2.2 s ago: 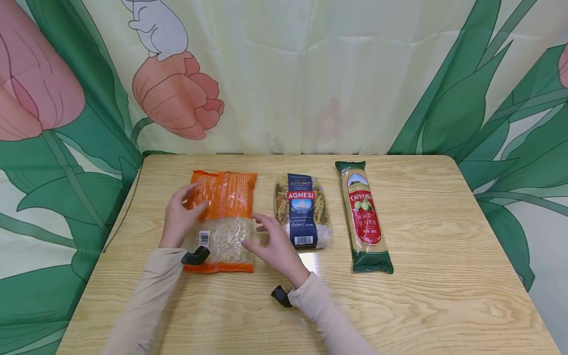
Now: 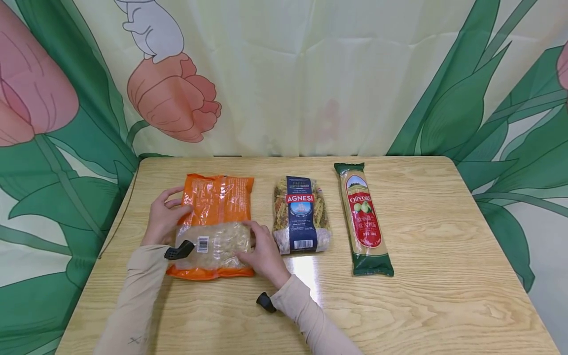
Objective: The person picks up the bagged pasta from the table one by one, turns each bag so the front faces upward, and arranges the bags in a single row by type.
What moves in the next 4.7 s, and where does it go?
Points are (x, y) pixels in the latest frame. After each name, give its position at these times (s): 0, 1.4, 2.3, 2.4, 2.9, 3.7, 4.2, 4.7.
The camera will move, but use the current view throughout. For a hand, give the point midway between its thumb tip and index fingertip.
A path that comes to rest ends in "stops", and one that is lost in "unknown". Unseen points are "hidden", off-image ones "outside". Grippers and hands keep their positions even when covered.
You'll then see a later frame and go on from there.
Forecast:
orange and clear pasta bag: (214, 226) (209, 222) (209, 213) (209, 213) (210, 212) (218, 218) stops
left hand: (188, 196) (185, 183) (189, 176) (189, 176) (194, 177) (206, 177) (197, 213) (204, 214)
right hand: (241, 239) (241, 235) (218, 249) (219, 250) (221, 248) (228, 241) (236, 234) (236, 233)

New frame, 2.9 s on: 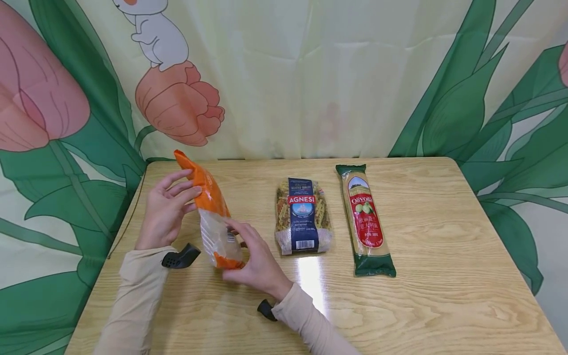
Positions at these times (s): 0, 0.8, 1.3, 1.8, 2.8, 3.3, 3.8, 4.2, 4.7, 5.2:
orange and clear pasta bag: (213, 212) (221, 218) (224, 215) (222, 216) (217, 205) (213, 200) (213, 201) (211, 202) (216, 206) (217, 212)
left hand: (198, 179) (210, 179) (201, 214) (208, 215) (189, 201) (178, 194) (176, 188) (178, 185) (186, 184) (190, 188)
right hand: (224, 247) (230, 240) (238, 234) (238, 233) (246, 226) (250, 224) (250, 229) (249, 233) (250, 236) (245, 240)

